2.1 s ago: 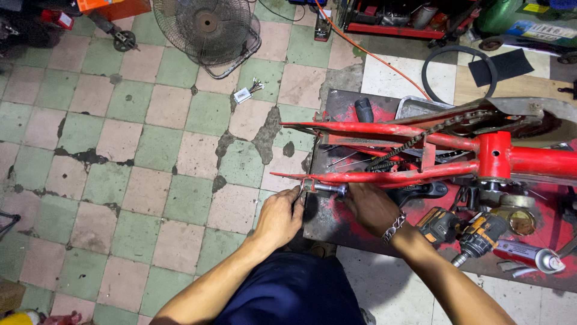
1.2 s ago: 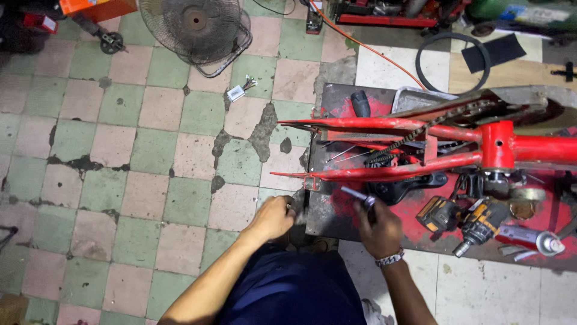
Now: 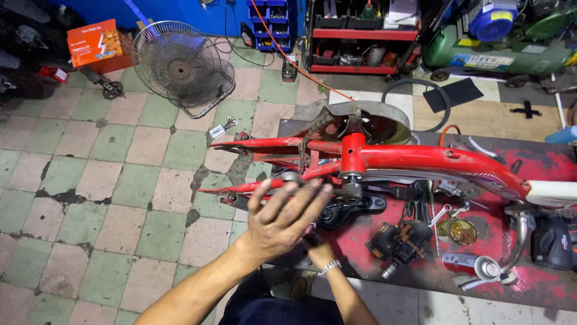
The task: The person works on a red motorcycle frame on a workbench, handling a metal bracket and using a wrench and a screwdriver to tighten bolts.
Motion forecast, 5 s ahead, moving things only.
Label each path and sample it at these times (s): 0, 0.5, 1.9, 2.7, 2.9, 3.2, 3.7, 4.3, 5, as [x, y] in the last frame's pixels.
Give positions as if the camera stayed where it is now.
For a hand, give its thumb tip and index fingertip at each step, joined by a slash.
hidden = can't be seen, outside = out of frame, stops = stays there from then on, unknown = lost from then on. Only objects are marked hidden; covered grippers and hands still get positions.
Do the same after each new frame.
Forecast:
drive chain: [303, 153] [303, 153] [260, 149] [257, 150] [274, 154] [288, 163] [288, 161] [280, 141] [290, 132]
pedal crank arm: [320, 185] [323, 188] [384, 180] [281, 165] [287, 164] [339, 179] [313, 174] [307, 128] [307, 128]
left hand: [316, 204]/[330, 186] [311, 225]/[317, 207] [195, 159]/[199, 151] [189, 162]/[189, 154] [211, 176]/[211, 170] [231, 190]/[235, 184] [243, 186]/[244, 179] [231, 173]/[237, 167] [221, 162]/[232, 158]
right hand: [303, 239]/[304, 237] [345, 226]/[351, 216] [361, 177]/[378, 181] [291, 171]/[306, 165] [298, 186]/[314, 172] [366, 182]/[382, 161] [306, 205]/[318, 190] [296, 130]/[305, 124] [299, 132]/[317, 129]

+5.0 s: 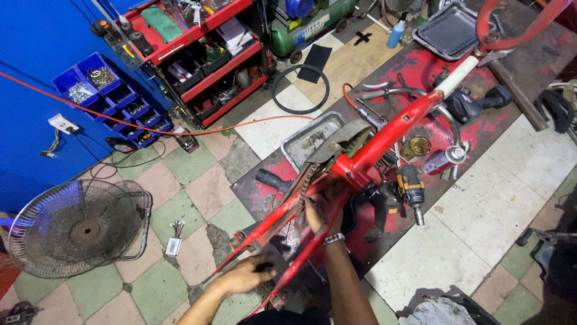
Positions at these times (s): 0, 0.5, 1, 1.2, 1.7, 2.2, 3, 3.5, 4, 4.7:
drive chain: [302, 199] [300, 190] [298, 197] [301, 201] [305, 198] hidden hidden hidden hidden [319, 185]
pedal crank arm: [379, 209] [362, 193] [355, 192] [357, 192] [365, 192] [374, 193] [379, 198] [380, 197] [393, 194] [387, 189]
left hand: [276, 275]/[277, 262] [349, 130]/[355, 107] [360, 119]/[354, 117] [359, 116]/[352, 116] [356, 118]/[351, 114] [357, 119]/[352, 114] [354, 128]/[352, 121] [354, 128]/[351, 124] [362, 125]/[355, 120] [295, 245]/[285, 221]
right hand: [310, 193]/[321, 180] [319, 192]/[332, 181] [311, 196]/[332, 179] [312, 197]/[333, 179] [315, 194]/[327, 180] [306, 192]/[316, 188] [307, 192]/[326, 179] [320, 192]/[321, 186] [311, 205]/[318, 193] [304, 218]/[319, 195]

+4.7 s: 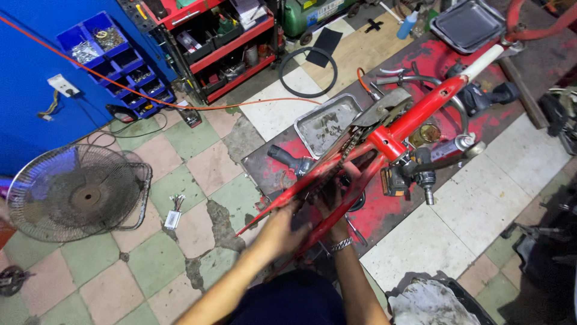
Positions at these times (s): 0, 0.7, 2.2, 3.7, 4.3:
drive chain: [335, 167] [350, 158] [321, 158] stops
small metal bracket: hidden hidden [253, 206] [202, 89] [288, 84]
left hand: [311, 223]/[303, 198] [351, 163]/[342, 153] [263, 199]/[260, 197] [196, 99]/[201, 101] [289, 85]/[295, 82]
right hand: [315, 199]/[331, 178] [330, 201]/[321, 187] [374, 213]/[373, 204] [194, 89]/[212, 94] [245, 90]/[258, 98]

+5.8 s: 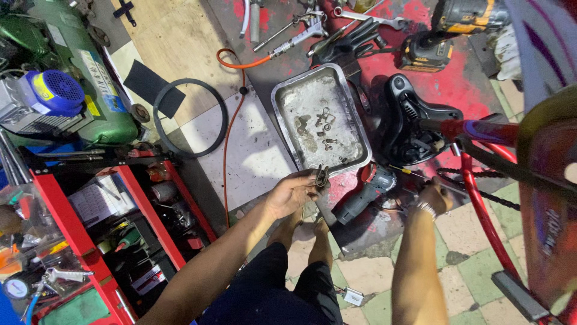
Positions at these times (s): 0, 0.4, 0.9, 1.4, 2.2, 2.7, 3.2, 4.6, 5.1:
yellow-handled screwdriver: [417, 175] [371, 252] [400, 287] [434, 271] [425, 295] [416, 321] outside [432, 293] [438, 294]
small metal bracket: [321, 178] [341, 198] [380, 236] [377, 228] [378, 229] [383, 229] [386, 229] [413, 267] [411, 266]
left hand: [312, 178]/[323, 177] [334, 202]/[347, 194] [369, 243]/[379, 223] [366, 224]/[379, 223] [371, 222]/[375, 223] [375, 221]/[381, 220] [376, 222]/[381, 220] [412, 289]/[410, 266] [409, 269]/[410, 261]
right hand: [433, 181]/[436, 187] [380, 260]/[382, 250] [400, 297]/[398, 281] [437, 284]/[437, 269] [406, 285]/[406, 281] [409, 293]/[404, 282] [402, 284]/[406, 297] [417, 268]/[409, 256] [413, 271]/[416, 261]

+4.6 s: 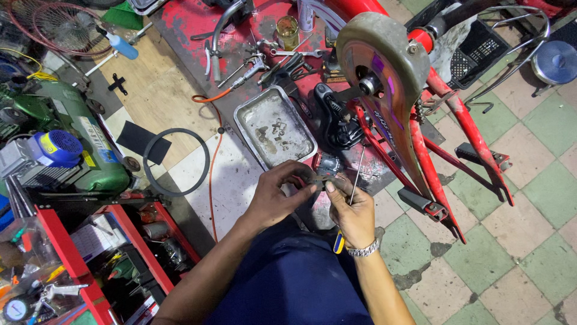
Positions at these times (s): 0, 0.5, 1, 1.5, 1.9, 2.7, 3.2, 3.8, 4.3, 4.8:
yellow-handled screwdriver: [348, 208] [349, 205] [359, 209] [351, 215] [351, 212] [355, 209] [345, 216] [346, 217] [356, 220] [355, 218]
small metal bracket: [321, 182] [320, 182] [332, 187] [322, 185] [320, 188] [323, 190] [318, 194] [312, 194] [286, 187] [314, 189]
left hand: [315, 190]/[311, 175] [315, 181]/[314, 175] [302, 171]/[297, 172] [312, 187]/[317, 179] [312, 186]/[316, 182] [315, 187]/[315, 185] [313, 196]/[312, 187] [310, 202]/[308, 189] [291, 182]/[297, 187] [304, 199]/[307, 189]
right hand: [329, 188]/[326, 184] [324, 189]/[328, 184] [340, 189]/[338, 186] [331, 193]/[330, 192] [327, 192]/[328, 193] [332, 192]/[332, 193] [326, 198]/[330, 190] [324, 201]/[330, 193] [331, 210]/[332, 203] [364, 201]/[343, 199]

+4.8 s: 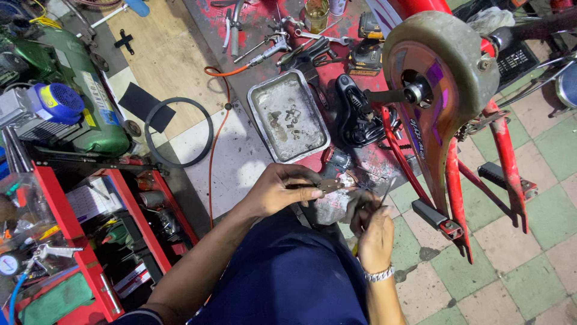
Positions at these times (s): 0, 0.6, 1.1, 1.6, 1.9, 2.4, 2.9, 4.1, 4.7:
yellow-handled screwdriver: [370, 221] [347, 231] [341, 238] [313, 227] [319, 218] [346, 194] [342, 188] stops
small metal bracket: [328, 185] [328, 176] [309, 174] [283, 155] [288, 151] stops
left hand: [318, 194]/[320, 184] [317, 187]/[320, 174] [304, 179]/[304, 171] [287, 159]/[283, 155] [282, 178]/[281, 175] [269, 186]/[270, 184] [321, 188]/[322, 188] [431, 225]/[411, 195] [406, 231]/[400, 219]
right hand: [377, 204]/[354, 198] [339, 212]/[345, 194] [330, 203]/[327, 203] [313, 203]/[316, 194] [325, 202]/[330, 195] [341, 187]/[356, 184] [356, 230]/[352, 228] [419, 242]/[414, 235] [525, 219]/[527, 207]

